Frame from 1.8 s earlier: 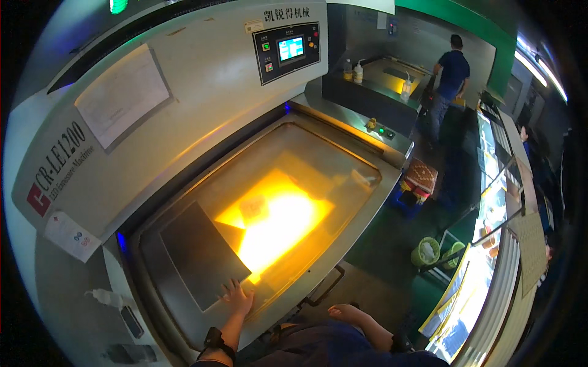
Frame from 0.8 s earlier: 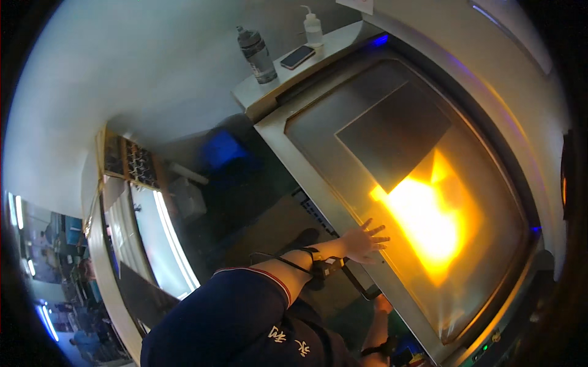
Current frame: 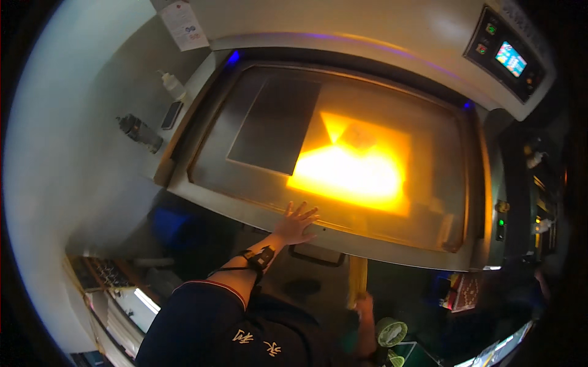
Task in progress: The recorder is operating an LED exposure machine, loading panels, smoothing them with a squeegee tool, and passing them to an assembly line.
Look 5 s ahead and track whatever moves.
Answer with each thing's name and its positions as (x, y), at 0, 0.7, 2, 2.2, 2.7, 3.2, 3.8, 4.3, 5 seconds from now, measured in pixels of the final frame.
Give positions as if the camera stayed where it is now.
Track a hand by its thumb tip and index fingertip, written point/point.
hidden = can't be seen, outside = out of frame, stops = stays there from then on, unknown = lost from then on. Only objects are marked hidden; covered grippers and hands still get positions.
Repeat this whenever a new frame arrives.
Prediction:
yellow squeegee with blue edge: (357, 280) (355, 246) (291, 90) (286, 117) (266, 201) (299, 130) (313, 89) (278, 202) (368, 230)
left hand: (318, 236)/(320, 216) (308, 235)/(314, 199) (261, 90)/(271, 78) (253, 115)/(264, 104) (225, 200)/(243, 187) (263, 127)/(274, 124) (282, 88)/(294, 78) (234, 202)/(253, 189) (315, 229)/(330, 213)
right hand: (358, 299)/(359, 295) (395, 284)/(390, 270) (323, 101)/(317, 89) (309, 131)/(308, 115) (295, 219)/(293, 200) (332, 142)/(325, 131) (347, 101)/(338, 87) (312, 227)/(307, 205) (427, 244)/(434, 233)

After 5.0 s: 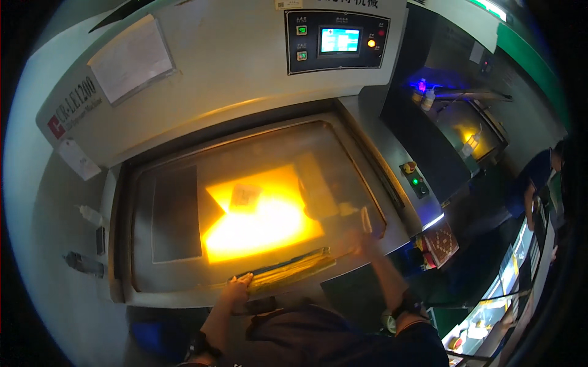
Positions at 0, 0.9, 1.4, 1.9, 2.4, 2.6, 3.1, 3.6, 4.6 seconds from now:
yellow squeegee with blue edge: (285, 271) (280, 273) (218, 290) (177, 193) (239, 287) (235, 305) (227, 300) (239, 274) hidden
left hand: (242, 297)/(245, 279) (243, 299)/(248, 279) (181, 306)/(187, 286) (173, 222)/(165, 213) (205, 309)/(208, 290) (213, 338)/(208, 318) (205, 329)/(206, 310) (217, 290)/(222, 275) (211, 308)/(223, 307)
right hand: (343, 246)/(343, 233) (393, 191)/(410, 181) (337, 271)/(344, 254) (320, 348)/(336, 338) (312, 276)/(316, 261) (302, 257)/(303, 247) (318, 215)/(321, 207) (328, 335)/(331, 335) (281, 312)/(276, 309)

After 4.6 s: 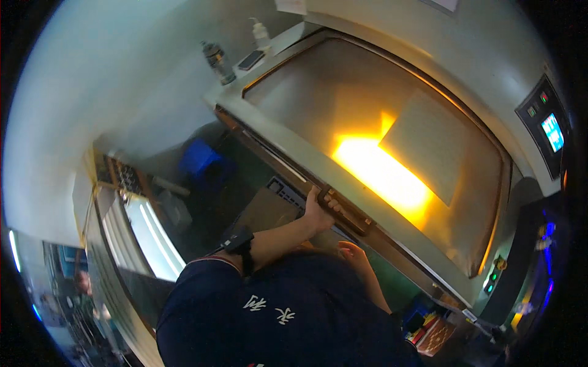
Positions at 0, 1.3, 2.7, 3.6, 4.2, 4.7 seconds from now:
translucent exposure frame lid with black handle: (377, 147) (457, 192) stops
pale patterned circuit panel: (424, 147) (422, 178) hidden hidden hidden hidden
pale patterned circuit panel: hidden hidden outside (425, 325) (426, 264) (404, 256)
pale patterned circuit panel: hidden hidden outside (414, 301) (373, 186) (356, 211)
left hand: (314, 187)/(328, 196) (341, 187)/(358, 165) (355, 322)/(376, 326) (398, 267)/(411, 257) (335, 178)/(335, 171) (352, 200)/(353, 180)
right hand: (344, 248)/(342, 242) (401, 219)/(399, 229) outside (354, 331)/(363, 330) (398, 302)/(398, 298) (407, 263)/(422, 257)

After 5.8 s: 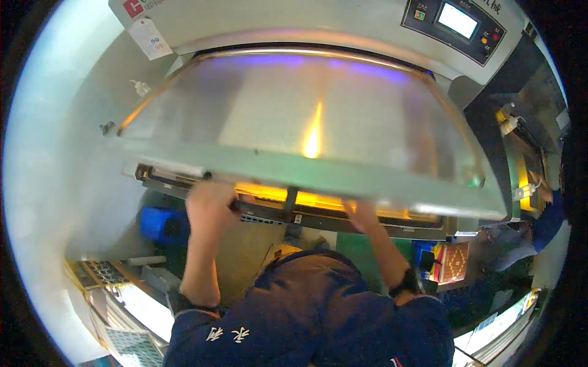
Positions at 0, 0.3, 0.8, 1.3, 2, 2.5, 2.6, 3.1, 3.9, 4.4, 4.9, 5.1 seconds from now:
yellow squeegee with blue edge: hidden hidden hidden hidden (302, 243) (272, 264) (267, 248) (259, 181) (279, 77) (263, 205) (311, 72) (319, 69)
translucent exposure frame lid with black handle: (303, 119) (298, 133) (290, 145) (295, 131) stops
left hand: (236, 202)/(234, 199) (268, 243)/(259, 236) (273, 243)/(269, 237) (251, 180)/(248, 163) (263, 175)/(264, 151) (234, 278)/(254, 246) (227, 260)/(244, 229) (223, 182)/(235, 164) (247, 79)/(258, 68) (219, 206)/(239, 191) (281, 75)/(291, 63) (288, 71)/(298, 60)
right hand: (343, 202)/(347, 194) (342, 216)/(338, 214) (359, 167)/(361, 153) (307, 234)/(309, 226) (307, 255)/(308, 247) (318, 281)/(310, 269) (320, 263)/(309, 251) (294, 187)/(290, 171) (309, 82)/(299, 70) (299, 219)/(292, 201) (343, 82)/(333, 67) (352, 79)/(341, 64)

